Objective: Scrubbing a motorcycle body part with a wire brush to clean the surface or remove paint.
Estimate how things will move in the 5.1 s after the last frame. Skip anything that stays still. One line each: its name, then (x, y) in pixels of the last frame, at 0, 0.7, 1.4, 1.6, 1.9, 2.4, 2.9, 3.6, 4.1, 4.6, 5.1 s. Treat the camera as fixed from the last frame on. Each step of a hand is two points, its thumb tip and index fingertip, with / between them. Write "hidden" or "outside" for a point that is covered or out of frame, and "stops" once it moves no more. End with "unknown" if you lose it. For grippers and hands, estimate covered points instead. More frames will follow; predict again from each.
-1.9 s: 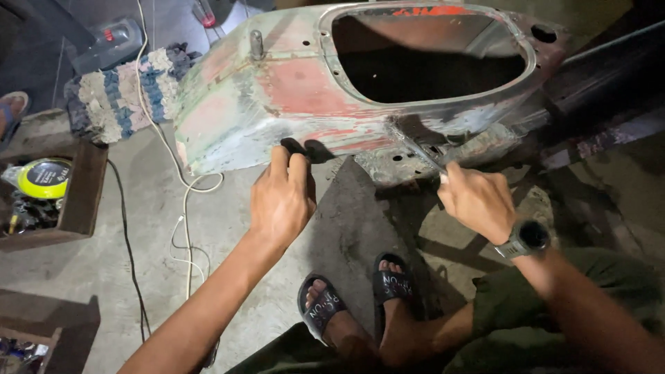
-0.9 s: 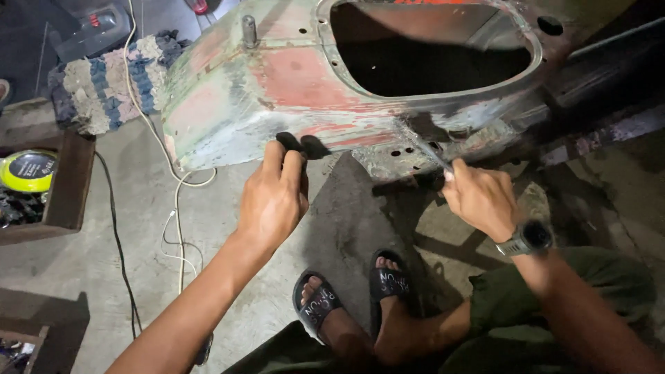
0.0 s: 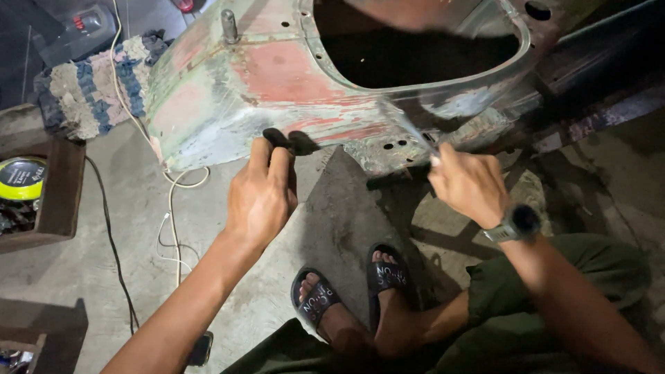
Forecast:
wire brush with red and grey handle: (420, 139) (396, 131) (406, 128) (419, 136) (398, 117) (370, 133) (368, 128) (368, 127) (385, 128) (408, 106) (412, 115)
right hand: (436, 167)/(443, 154) (416, 163)/(423, 148) (419, 157)/(429, 140) (433, 165)/(441, 166) (408, 149)/(415, 148) (402, 138)/(411, 132) (399, 134)/(411, 130) (397, 137)/(409, 129) (407, 137)/(417, 131) (423, 134)/(425, 129) (422, 144)/(420, 138)

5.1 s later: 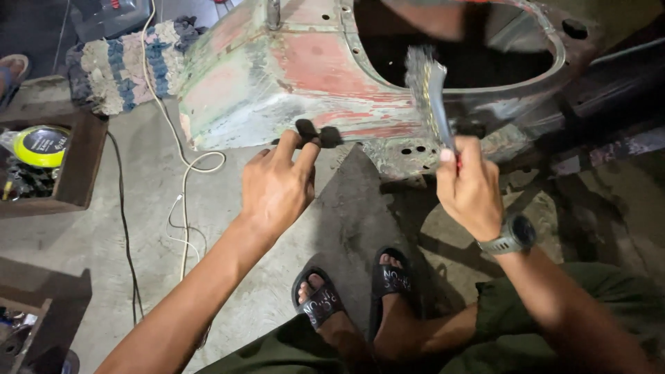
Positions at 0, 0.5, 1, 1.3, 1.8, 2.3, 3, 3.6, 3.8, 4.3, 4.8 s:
wire brush with red and grey handle: (441, 125) (446, 141) (428, 162) (428, 122) (422, 114) (429, 107) (416, 136) (427, 136) (426, 145) (418, 158) (415, 157)
left hand: (308, 150)/(317, 145) (306, 152)/(315, 145) (304, 148)/(314, 144) (303, 150)/(313, 148) (303, 149)/(310, 146) (302, 150)/(305, 150) (299, 154)/(302, 155) stops
right hand: (446, 154)/(445, 149) (456, 165)/(435, 181) (439, 181)/(413, 209) (440, 144)/(411, 182) (432, 137)/(405, 173) (438, 129)/(411, 174) (423, 159)/(400, 200) (435, 159)/(406, 191) (439, 168)/(411, 202) (427, 180)/(405, 212) (422, 179)/(401, 217)

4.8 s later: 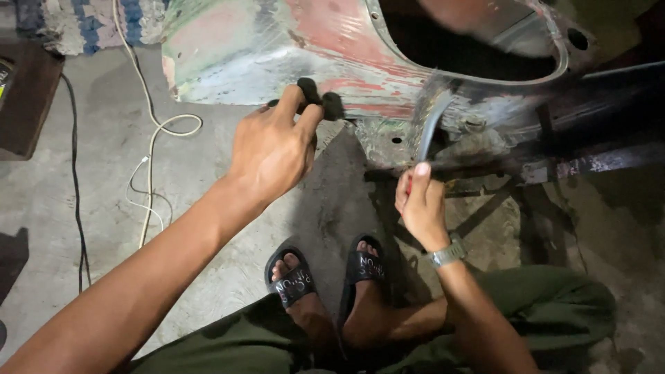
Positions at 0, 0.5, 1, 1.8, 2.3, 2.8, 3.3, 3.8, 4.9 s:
wire brush with red and grey handle: (426, 141) (444, 101) (454, 74) (429, 133) (442, 100) (446, 76) (460, 104) (440, 139) (422, 147)
right hand: (431, 165)/(403, 203) (451, 127)/(415, 161) (463, 104)/(425, 139) (431, 160)/(404, 197) (448, 127)/(415, 161) (452, 105)/(418, 146) (469, 133)/(429, 169) (449, 164)/(416, 195) (429, 170)/(407, 209)

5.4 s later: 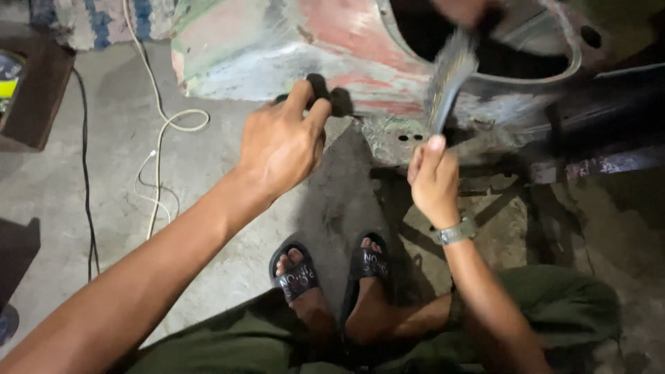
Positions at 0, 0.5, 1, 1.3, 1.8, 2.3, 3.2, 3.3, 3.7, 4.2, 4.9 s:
wire brush with red and grey handle: (442, 114) (456, 74) (460, 82) (426, 139) (432, 115) (452, 69) (422, 145) (440, 131) (436, 119) (438, 86) (419, 129)
right hand: (444, 140)/(414, 181) (462, 103)/(428, 145) (464, 112)/(426, 157) (415, 169)/(408, 187) (433, 140)/(407, 179) (457, 102)/(422, 142) (425, 170)/(404, 205) (443, 159)/(414, 198) (439, 146)/(412, 185) (444, 116)/(417, 162) (418, 154)/(399, 183)

